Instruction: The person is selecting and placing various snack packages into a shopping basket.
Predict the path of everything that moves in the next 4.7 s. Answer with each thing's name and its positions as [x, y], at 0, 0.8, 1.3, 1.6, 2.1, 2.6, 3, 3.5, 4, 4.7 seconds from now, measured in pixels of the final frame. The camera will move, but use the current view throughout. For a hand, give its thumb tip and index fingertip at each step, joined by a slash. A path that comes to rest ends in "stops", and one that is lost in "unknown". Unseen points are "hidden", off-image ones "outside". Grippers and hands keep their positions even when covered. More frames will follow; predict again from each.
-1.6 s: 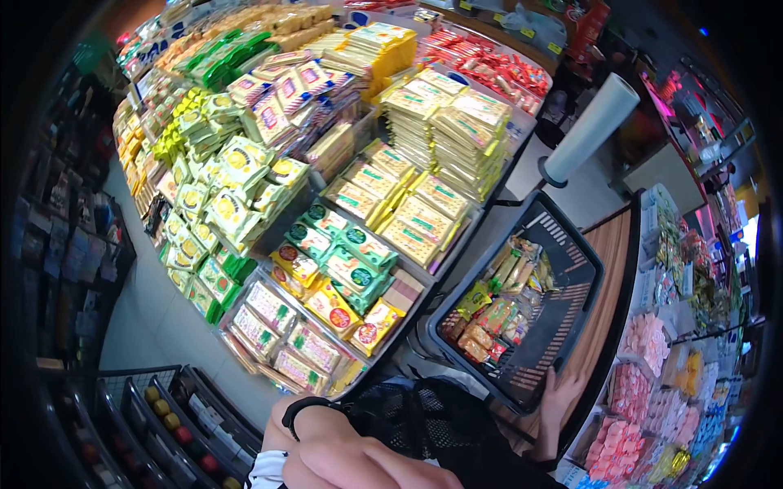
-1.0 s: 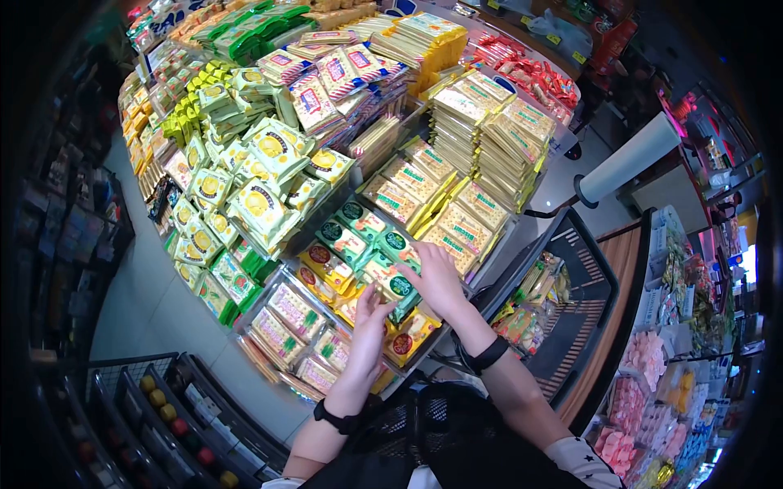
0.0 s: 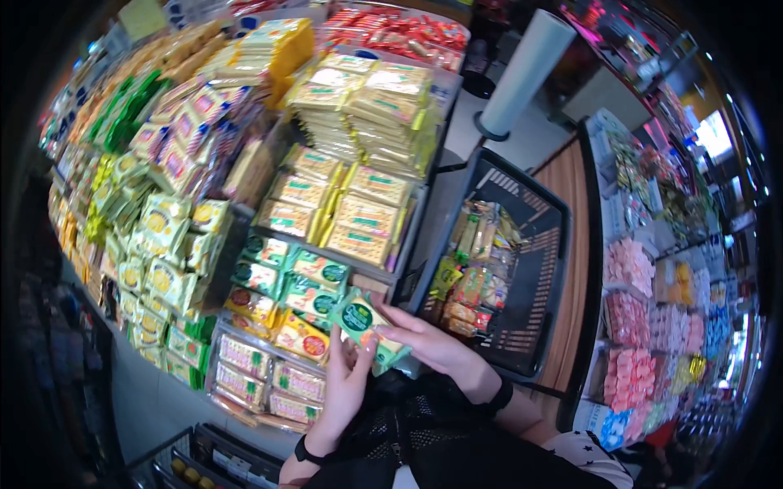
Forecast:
green cracker packets: [367, 328] [530, 247] [516, 234] [507, 245] [504, 260] [478, 301] [469, 312] [466, 321] stops
left hand: [370, 344]/[343, 317] [537, 324]/[521, 303] [529, 330]/[518, 313] [522, 337]/[513, 319] [501, 339]/[496, 324] [491, 340]/[485, 323] [493, 341]/[486, 324] [490, 349]/[487, 331] [381, 361]/[369, 349] [290, 361]/[269, 346]
right hand: [380, 331]/[370, 304] [518, 244]/[514, 250] [506, 238]/[510, 238] [499, 246]/[507, 245] [501, 274]/[500, 264] [481, 308]/[474, 299] [479, 318]/[469, 300] [474, 321]/[468, 306] [418, 290]/[418, 279] [304, 360]/[305, 332]

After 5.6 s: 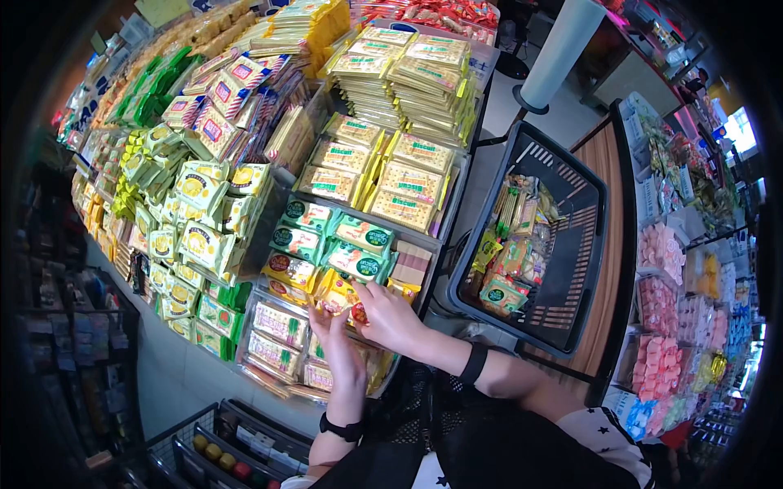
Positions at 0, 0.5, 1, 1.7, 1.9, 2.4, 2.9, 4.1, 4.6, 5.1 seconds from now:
yellow snack packets: [345, 300] [407, 295] [528, 262] [490, 297] [488, 296] [499, 301] stops
yellow-edged clear cracker packets: [403, 211] [403, 211] [403, 211] [403, 211] [403, 211] [403, 211] [403, 211] [397, 202] [388, 203] [454, 251]
left hand: [342, 311]/[313, 302] [416, 301]/[414, 288] [529, 284]/[517, 265] [520, 280]/[517, 266] [517, 280]/[514, 269] [505, 283]/[503, 270] [417, 219]/[410, 212] [395, 219]/[391, 213] [397, 228]/[390, 220] [470, 243]/[464, 234]
right hand: [364, 325]/[359, 285] [445, 315]/[439, 279] [559, 275]/[559, 252] [521, 305]/[520, 292] [519, 304]/[519, 292] [520, 270]/[528, 261] [442, 206]/[448, 168] [411, 216]/[428, 191] [400, 218]/[416, 207] [475, 294]/[486, 270]

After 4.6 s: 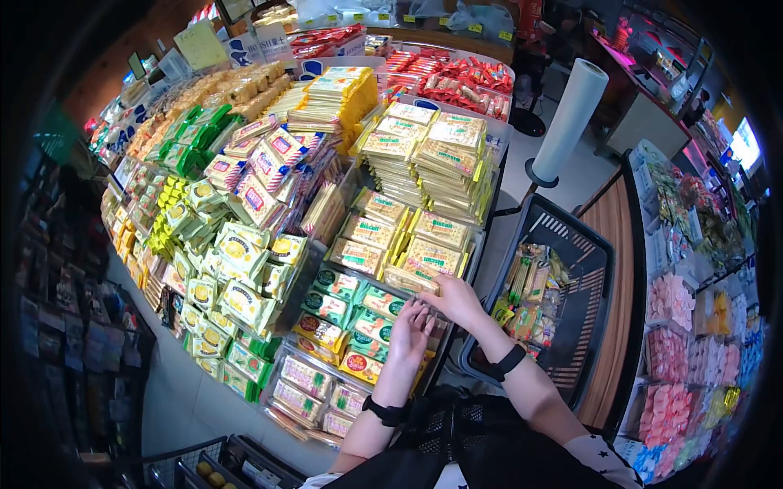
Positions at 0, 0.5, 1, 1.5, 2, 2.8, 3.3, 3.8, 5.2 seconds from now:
yellow-edged clear cracker packets: [412, 280] [467, 325] [581, 305] [561, 284] [563, 282] [551, 278] [547, 285] hidden hidden
pink-and-blue striped cracker packets: [268, 166] [268, 166] [268, 166] [268, 166] [268, 166] [268, 166] [268, 166] [268, 166] [479, 222]
left hand: [418, 306]/[413, 296] [478, 322]/[475, 313] [529, 344]/[522, 320] [520, 327]/[515, 308] [522, 323]/[520, 310] [518, 329]/[516, 317] [504, 351]/[497, 331] [378, 251]/[351, 231] [486, 251]/[466, 217]
right hand: [422, 297]/[436, 286] [480, 364]/[492, 342] [589, 316]/[579, 311] [559, 286]/[566, 287] [563, 281]/[568, 288] [551, 285]/[565, 275] [548, 275]/[556, 271] [393, 206]/[406, 185] [497, 238]/[481, 227]

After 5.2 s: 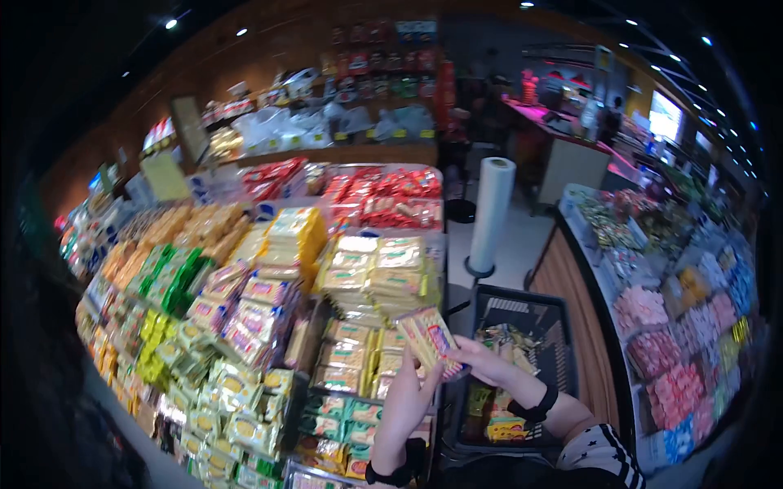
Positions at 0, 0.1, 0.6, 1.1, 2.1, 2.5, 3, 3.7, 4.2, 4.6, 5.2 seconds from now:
black shopping basket cart: [514, 369] [514, 369] [514, 369] [514, 369] [514, 369] [514, 369] [514, 369] [514, 369] [507, 374] stops
pink-and-blue striped cracker packets: [431, 342] [483, 355] [578, 332] [535, 348] [530, 344] [532, 347] [529, 355] [520, 361] stops
left hand: [439, 368]/[418, 346] [492, 377]/[474, 356] [545, 424]/[531, 405] [546, 426]/[527, 419] [563, 402]/[554, 406] [555, 407]/[547, 409] [554, 404]/[546, 407] [526, 415]/[523, 407] [488, 397]/[477, 382] [486, 404]/[470, 395] [497, 393]/[482, 385]
right hand: [446, 354]/[433, 347] [496, 369]/[485, 359] [588, 337]/[582, 329] [546, 347]/[548, 346] [547, 350]/[549, 346] [543, 343]/[549, 348] [536, 353]/[549, 352] [540, 348]/[546, 340] [566, 407]/[581, 394] [574, 417]/[582, 407] [580, 416]/[587, 405]

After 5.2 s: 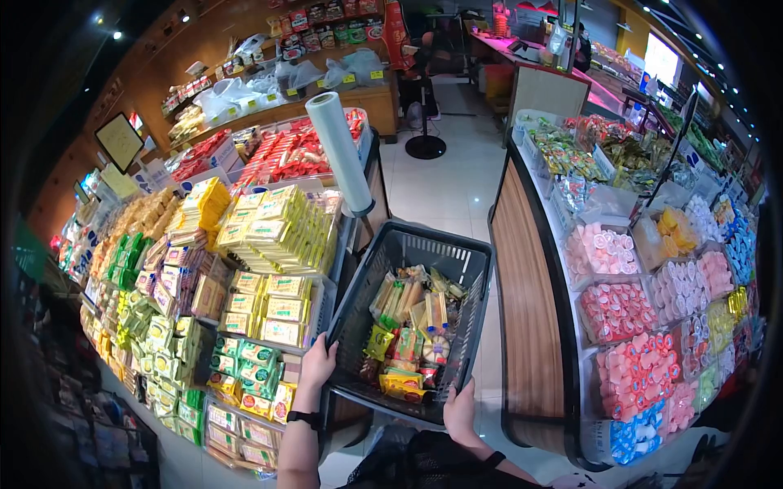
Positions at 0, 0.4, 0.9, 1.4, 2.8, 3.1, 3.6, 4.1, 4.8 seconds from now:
black shopping basket cart: [411, 324] [419, 309] [440, 274] [454, 278] [458, 268] [456, 246] [443, 212] [435, 220] [432, 214]
left hand: [335, 344]/[324, 333] [346, 327]/[335, 317] [370, 273]/[362, 266] [381, 277]/[368, 267] [376, 266]/[365, 253] [386, 243]/[373, 229] [399, 212]/[387, 203] [406, 205]/[397, 211] [409, 197]/[400, 203]
right hand: [451, 388]/[466, 375] [463, 365]/[477, 353] [477, 312]/[490, 302] [487, 293]/[497, 284] [479, 287]/[488, 279] [480, 251]/[488, 240] [484, 203]/[489, 194] [492, 198]/[499, 191] [493, 193]/[501, 187]

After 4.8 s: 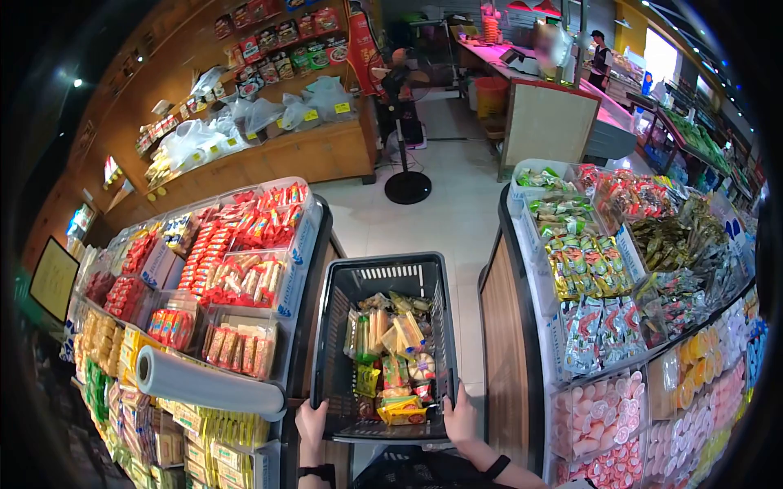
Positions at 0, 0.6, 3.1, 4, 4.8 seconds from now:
black shopping basket cart: [387, 348] [367, 272] hidden [356, 262] [341, 260]
left hand: [325, 401]/[316, 403] [317, 314]/[305, 319] unknown
right hand: [446, 399]/[463, 381] [421, 305]/[434, 290] unknown

